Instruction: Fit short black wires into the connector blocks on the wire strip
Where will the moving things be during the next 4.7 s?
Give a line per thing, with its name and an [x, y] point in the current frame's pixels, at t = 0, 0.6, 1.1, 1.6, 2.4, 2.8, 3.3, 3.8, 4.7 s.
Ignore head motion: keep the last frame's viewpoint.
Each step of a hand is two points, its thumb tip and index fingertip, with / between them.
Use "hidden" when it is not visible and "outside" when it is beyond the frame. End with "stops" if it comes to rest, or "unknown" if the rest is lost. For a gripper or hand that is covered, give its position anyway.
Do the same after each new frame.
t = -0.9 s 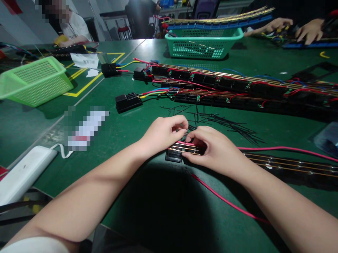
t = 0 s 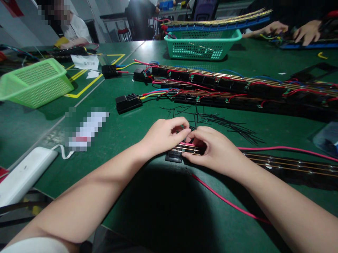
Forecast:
left hand: [189, 131]/[187, 133] [187, 132]/[187, 131] [187, 129]/[188, 131] [187, 129]/[187, 133] [183, 133]/[186, 135] [184, 134]/[188, 132] [184, 135]/[184, 140] [182, 139]/[180, 143] [183, 138]/[181, 144]

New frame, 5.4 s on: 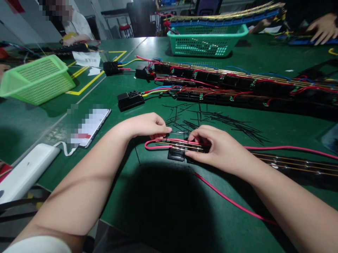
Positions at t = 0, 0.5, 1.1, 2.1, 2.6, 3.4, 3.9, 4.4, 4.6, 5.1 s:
long wire strip with black connector blocks and red lead: [251, 161] [250, 161] [249, 160] [249, 157] [252, 157] [244, 159] stops
left hand: [174, 132]/[163, 138] [170, 141]/[161, 140] [174, 141]/[162, 139] [156, 131]/[147, 131] [195, 147]/[188, 141] [179, 148]/[180, 142] [180, 134]/[178, 136] [180, 134]/[177, 136] [182, 135]/[181, 137] [182, 135]/[180, 138]
right hand: [189, 151]/[191, 144] [189, 151]/[191, 144] [188, 151]/[189, 143] [193, 151]/[197, 145] [192, 148]/[199, 146] [190, 155]/[199, 145] [188, 156]/[199, 145] [189, 144]/[198, 145] [194, 137]/[198, 144] [195, 137]/[200, 144]

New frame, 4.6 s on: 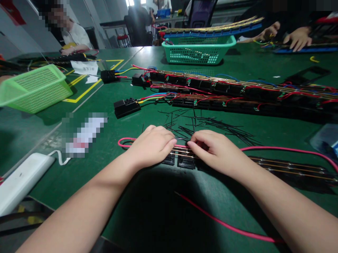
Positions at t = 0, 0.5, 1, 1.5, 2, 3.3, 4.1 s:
left hand: [177, 141]/[176, 143] [177, 141]/[175, 143] [176, 142]/[176, 144] [176, 142]/[173, 145] [176, 142]/[175, 144] [176, 131]/[174, 135] [188, 135]/[186, 140]
right hand: [188, 143]/[193, 150] [189, 143]/[194, 149] [190, 142]/[193, 149] [190, 143]/[193, 149] [191, 141]/[192, 146] [194, 140]/[191, 139] [191, 141]/[190, 144]

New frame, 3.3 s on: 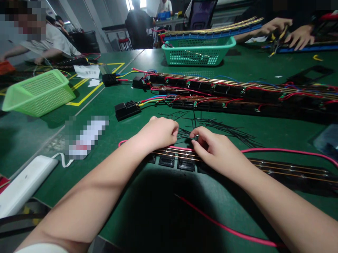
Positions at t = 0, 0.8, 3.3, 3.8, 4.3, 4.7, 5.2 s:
short black wire tie: [185, 137] [189, 140] [197, 137] [197, 136] [196, 138] [194, 136] [192, 138]
left hand: [175, 133]/[174, 137] [187, 137]/[185, 142] unknown
right hand: [194, 142]/[191, 141] [190, 143]/[189, 146] [198, 134]/[204, 140] [197, 134]/[203, 140] [197, 135]/[201, 141] [196, 135]/[202, 140] [197, 132]/[201, 135]

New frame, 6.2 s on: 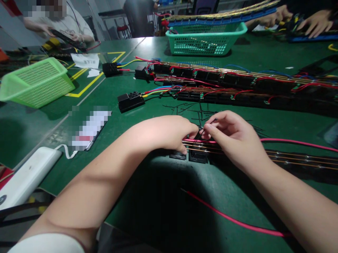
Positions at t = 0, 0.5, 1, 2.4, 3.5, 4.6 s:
left hand: [184, 151]/[189, 142] [181, 152]/[190, 141] [181, 152]/[192, 140] [164, 133]/[164, 136] [166, 136]/[164, 137] [180, 150]/[183, 140]
right hand: [203, 125]/[208, 124] [203, 122]/[208, 122] [199, 129]/[203, 130] [195, 140]/[199, 139] stops

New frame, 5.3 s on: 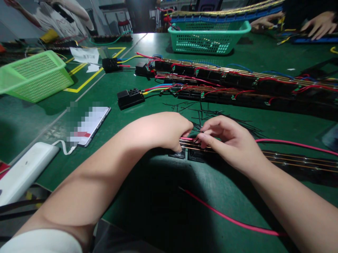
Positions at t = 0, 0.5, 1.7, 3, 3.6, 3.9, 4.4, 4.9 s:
long wire strip with black connector blocks and red lead: [245, 157] [245, 157] [244, 157] [255, 158] [249, 158] stops
short black wire tie: [197, 138] [197, 138] [191, 143] [194, 137] [193, 136] [193, 135] [193, 138] [193, 138]
left hand: [179, 147]/[182, 139] [179, 147]/[182, 140] [181, 150]/[186, 143] [187, 147]/[196, 131] [189, 147]/[194, 130] [189, 147]/[194, 128] [189, 147]/[193, 135] [190, 147]/[194, 136]
right hand: [197, 137]/[203, 133] [196, 139]/[200, 137] [193, 146]/[194, 147] [195, 142]/[195, 145] [195, 138]/[196, 138] [194, 139]/[197, 137] [196, 144]/[195, 144] [195, 143]/[195, 145]

